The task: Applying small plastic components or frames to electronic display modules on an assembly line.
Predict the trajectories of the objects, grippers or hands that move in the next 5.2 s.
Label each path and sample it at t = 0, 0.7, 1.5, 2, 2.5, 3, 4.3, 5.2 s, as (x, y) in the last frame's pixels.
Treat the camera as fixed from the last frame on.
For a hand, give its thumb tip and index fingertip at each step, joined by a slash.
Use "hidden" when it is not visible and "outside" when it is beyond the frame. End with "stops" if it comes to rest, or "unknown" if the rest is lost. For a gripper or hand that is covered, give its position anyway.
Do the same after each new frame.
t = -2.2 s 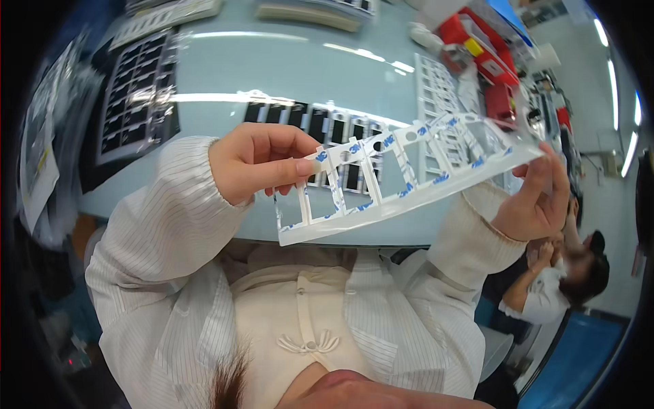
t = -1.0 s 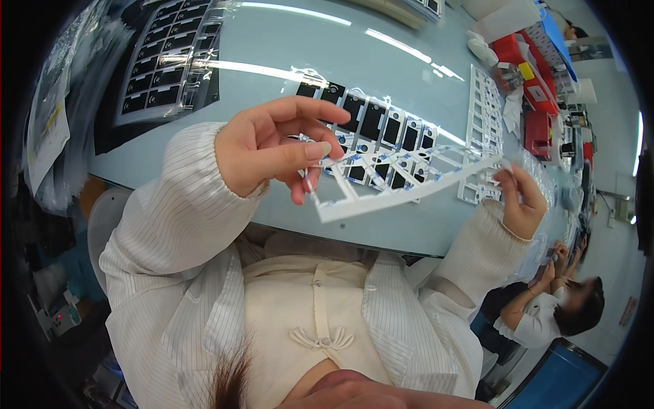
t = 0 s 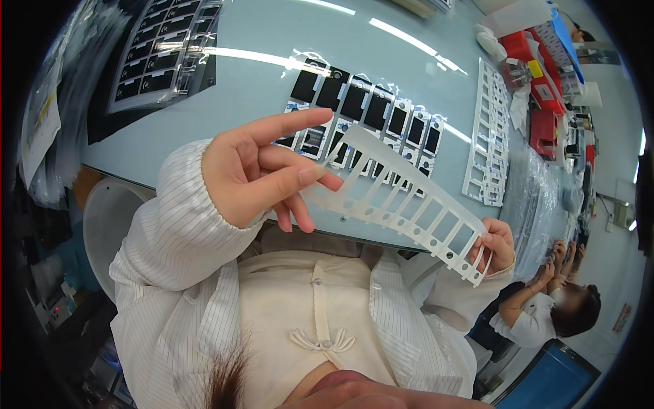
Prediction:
long white backing strip of adhesive frames: (409, 199) (383, 225) (345, 248) (363, 226) (357, 214) (372, 212) (315, 296) (317, 293)
left hand: (307, 170)/(319, 123) (305, 197)/(310, 144) (307, 221)/(313, 145) (302, 215)/(306, 142) (299, 188)/(301, 130) (294, 189)/(298, 131) (280, 259)/(284, 235) (291, 262)/(281, 255)
right hand: (484, 233)/(475, 241) (457, 253)/(452, 262) (347, 233)/(352, 196) (383, 195)/(386, 181) (379, 207)/(388, 197) (361, 255)/(387, 230) (332, 266)/(330, 260) (336, 261)/(332, 228)

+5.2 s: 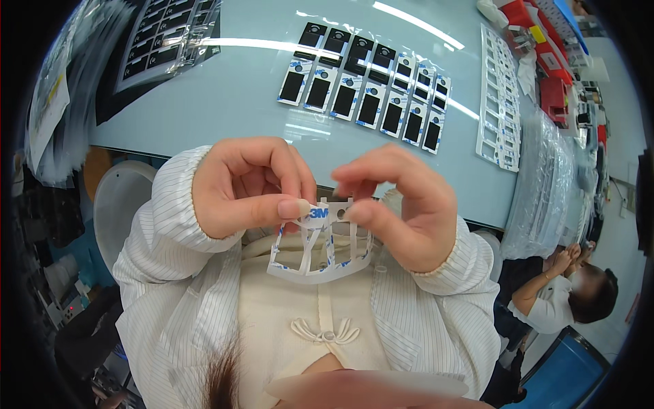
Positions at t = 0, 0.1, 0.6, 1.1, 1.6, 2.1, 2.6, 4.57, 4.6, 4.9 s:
long white backing strip of adhesive frames: (327, 245) (327, 251) (327, 222) (321, 214) (354, 243) (374, 237) (379, 241) (381, 256) (374, 262) (289, 151)
white 3M adhesive frame: (291, 244) (291, 246) (291, 265) (398, 182) (430, 157) (430, 140) (432, 137) (351, 147) (350, 146) (388, 126)
left hand: (298, 208)/(288, 202) (295, 212)/(289, 204) (271, 129)/(293, 170) (285, 191)/(304, 158) (349, 219)/(348, 213) (368, 190)/(380, 182) (367, 207)/(375, 194) (247, 310)/(273, 257) (228, 299)/(254, 240) (194, 109)/(198, 106)
right hand: (348, 207)/(342, 171) (332, 230)/(322, 196) (327, 279)/(332, 265) (424, 169)/(429, 153) (446, 140)/(447, 131) (440, 127)/(438, 120) (443, 123)/(442, 118) (378, 116)/(367, 114) (372, 122)/(361, 120) (411, 111)/(407, 107)

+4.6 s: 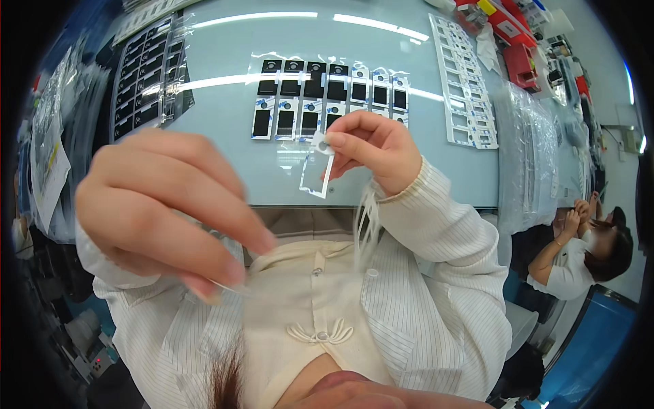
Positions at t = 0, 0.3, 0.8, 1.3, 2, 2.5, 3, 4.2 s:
long white backing strip of adhesive frames: (353, 266) (270, 183) (265, 182) (265, 182) (323, 179) (330, 185) (328, 184) hidden
white 3M adhesive frame: (318, 168) (351, 140) (401, 112) (382, 102) (349, 79) (335, 93) stops
white 3M adhesive frame: hidden (362, 189) (351, 181) (351, 181) (366, 176) (368, 184) (365, 182) hidden
left hand: (219, 305)/(232, 262) (180, 164)/(183, 161) (137, 189)/(136, 144) (278, 203)/(299, 156) (307, 162)/(295, 148) (294, 174)/(290, 148) (295, 172)/(287, 149) unknown
right hand: (331, 142)/(323, 142) (368, 121)/(365, 117) (422, 91)/(418, 85) (409, 81)/(407, 73) (356, 59)/(353, 58) (345, 78)/(344, 76) (348, 81)/(346, 77) (348, 83)/(346, 78)

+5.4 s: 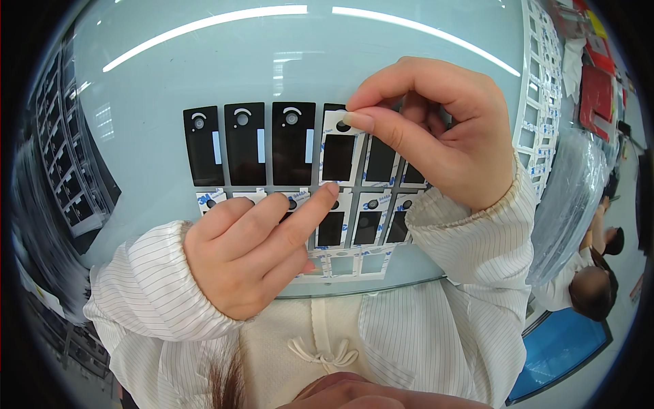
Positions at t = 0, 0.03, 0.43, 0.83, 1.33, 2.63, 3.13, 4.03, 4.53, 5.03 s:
long white backing strip of adhesive frames: (327, 266) (326, 266) (330, 271) (327, 270) (321, 262) (325, 247) (325, 244) (330, 234) (329, 241) (363, 259)
white 3M adhesive frame: (375, 262) (374, 262) (375, 265) (377, 262) (372, 252) (378, 237) (380, 232) (384, 223) (387, 232) hidden
left hand: (301, 258)/(268, 246) (302, 258)/(269, 246) (308, 252)/(290, 240) (306, 247)/(290, 238) (302, 248)/(270, 241) (299, 243)/(272, 228) (297, 240)/(271, 226) (294, 237)/(269, 224) (306, 231)/(285, 211) (347, 242)/(331, 211)
right hand: (367, 120)/(364, 110) (366, 120)/(363, 110) (372, 124)/(374, 118) (374, 115)/(373, 106) (372, 117)/(375, 112) (365, 108)/(369, 104) (366, 108)/(368, 103) (372, 108)/(369, 74) (377, 117)/(370, 79) (397, 81)/(389, 58)

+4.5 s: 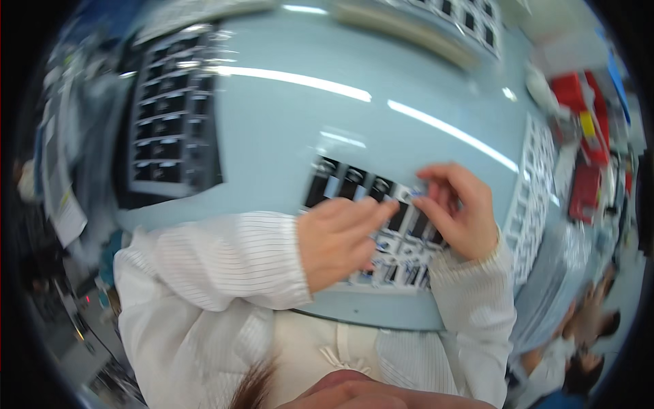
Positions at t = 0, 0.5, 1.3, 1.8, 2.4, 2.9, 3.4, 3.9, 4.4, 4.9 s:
long white backing strip of adhesive frames: (373, 274) (389, 296) (312, 322) (312, 317) (322, 304) (330, 285) (337, 282) (317, 276) (311, 291) (301, 298)
white 3M adhesive frame: (414, 274) hidden hidden hidden hidden (370, 287) (367, 284) (363, 270) (356, 285) (332, 313)
left hand: (357, 265)/(352, 245) (381, 282)/(379, 255) (306, 311)/(312, 290) (311, 308)/(302, 282) (322, 292)/(307, 271) (322, 291)/(308, 269) (332, 291)/(321, 246) (320, 267)/(312, 260) (309, 271)/(309, 271) (315, 273)/(311, 272)
right hand: (423, 201)/(425, 176) (438, 181)/(437, 165) (439, 173)/(438, 153) (439, 172)/(440, 151) (460, 223)/(454, 183) (394, 259)/(399, 258) (386, 271)/(390, 269) (382, 264)/(380, 255) (373, 270)/(365, 259) (351, 312)/(338, 302)

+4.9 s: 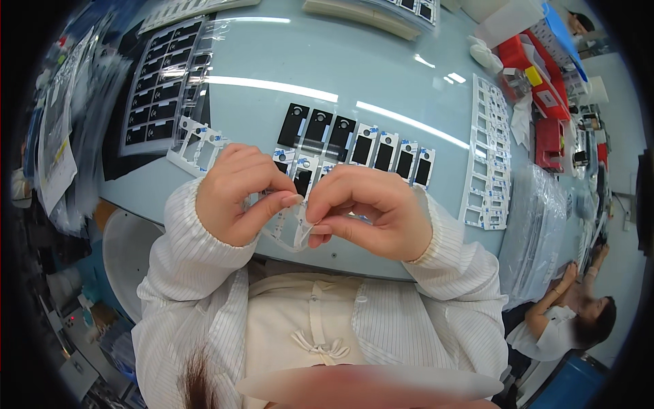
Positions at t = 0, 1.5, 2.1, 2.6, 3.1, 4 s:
long white backing strip of adhesive frames: (274, 227) (289, 229) (309, 223) (314, 220) (313, 215) (315, 215)
white 3M adhesive frame: (304, 227) (385, 196) (368, 110) (346, 145) (341, 151) (342, 150)
left hand: (287, 198)/(283, 197) (297, 202)/(285, 201) (300, 211)/(296, 201) (295, 215)/(288, 197) stops
right hand: (324, 228)/(308, 209) (417, 220)/(425, 207) (399, 110)/(396, 98) (363, 127)/(363, 122) (360, 137)/(361, 132) (360, 137)/(361, 130)

